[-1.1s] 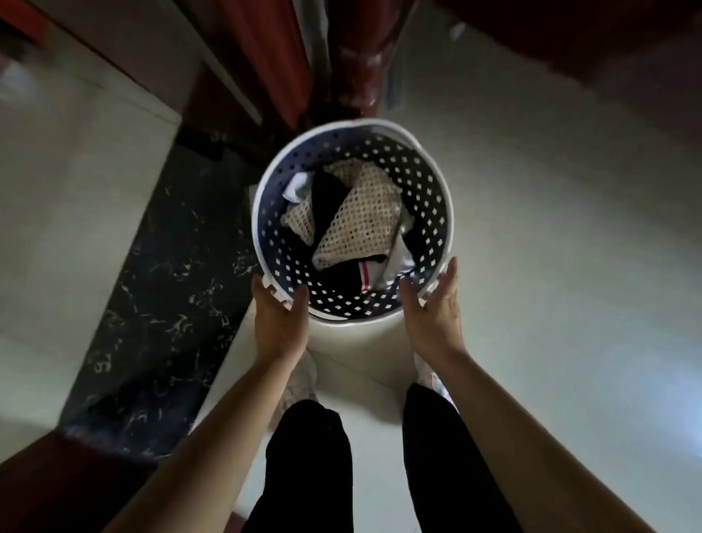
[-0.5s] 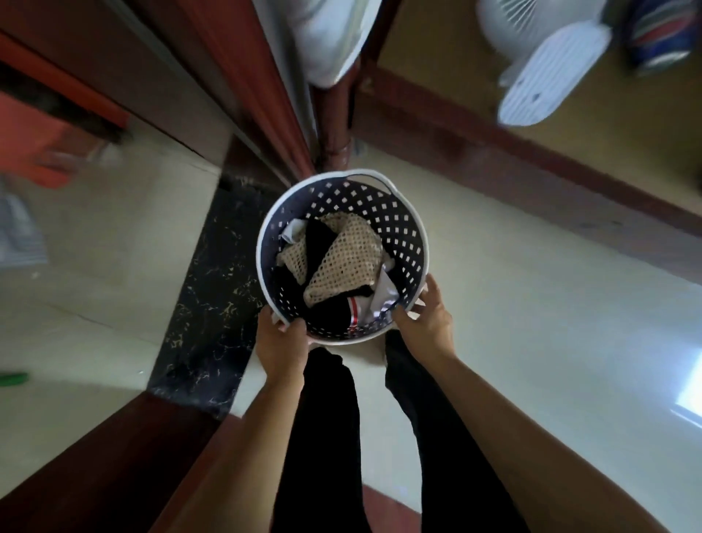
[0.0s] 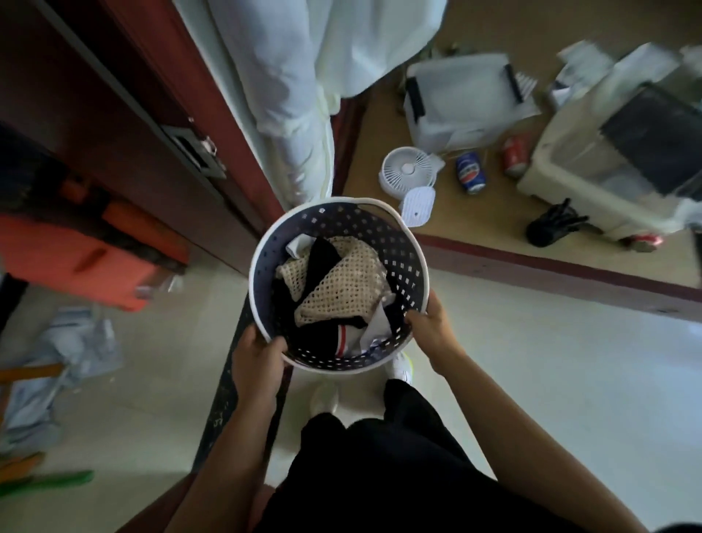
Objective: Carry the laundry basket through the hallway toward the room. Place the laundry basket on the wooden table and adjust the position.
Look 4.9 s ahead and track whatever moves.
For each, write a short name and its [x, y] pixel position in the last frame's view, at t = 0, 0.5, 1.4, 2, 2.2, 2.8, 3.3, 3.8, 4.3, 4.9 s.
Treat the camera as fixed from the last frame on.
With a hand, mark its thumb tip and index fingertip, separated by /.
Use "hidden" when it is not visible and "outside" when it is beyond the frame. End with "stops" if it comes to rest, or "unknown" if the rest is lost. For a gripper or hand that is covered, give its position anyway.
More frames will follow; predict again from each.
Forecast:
round perforated laundry basket with clothes: [339, 286] [603, 384] outside outside hidden outside outside outside outside outside
left hand: [287, 344]/[285, 332] [487, 387]/[499, 331] outside outside outside outside outside outside outside outside
right hand: [409, 322]/[402, 290] [625, 497]/[667, 466] outside outside unknown

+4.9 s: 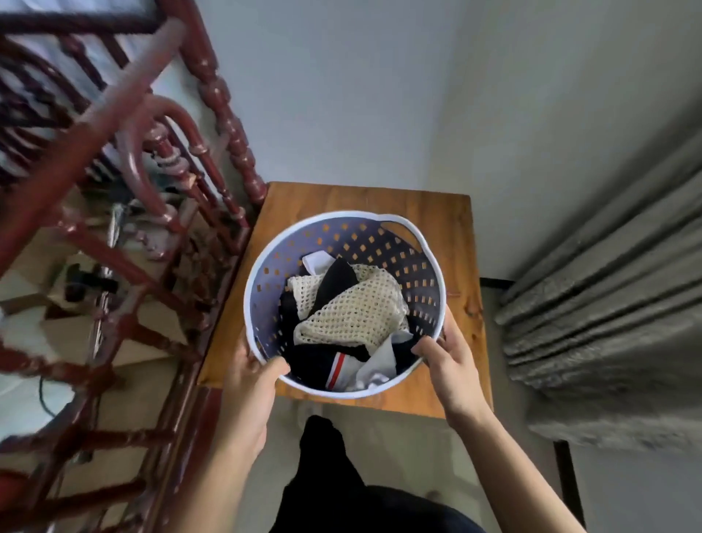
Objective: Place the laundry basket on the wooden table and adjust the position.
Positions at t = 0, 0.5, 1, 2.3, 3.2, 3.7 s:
round perforated laundry basket with clothes: [346, 304] [328, 229] [338, 229] [298, 180] [291, 162] [280, 163]
left hand: [285, 367]/[287, 326] [277, 262]/[284, 241] [283, 257]/[284, 235] [247, 209]/[235, 194] [282, 206]/[244, 193] [264, 192]/[234, 188]
right hand: [418, 351]/[412, 303] [371, 265]/[372, 241] [365, 267]/[383, 246] [331, 207]/[354, 187] [336, 179]/[352, 152] [317, 181]/[332, 165]

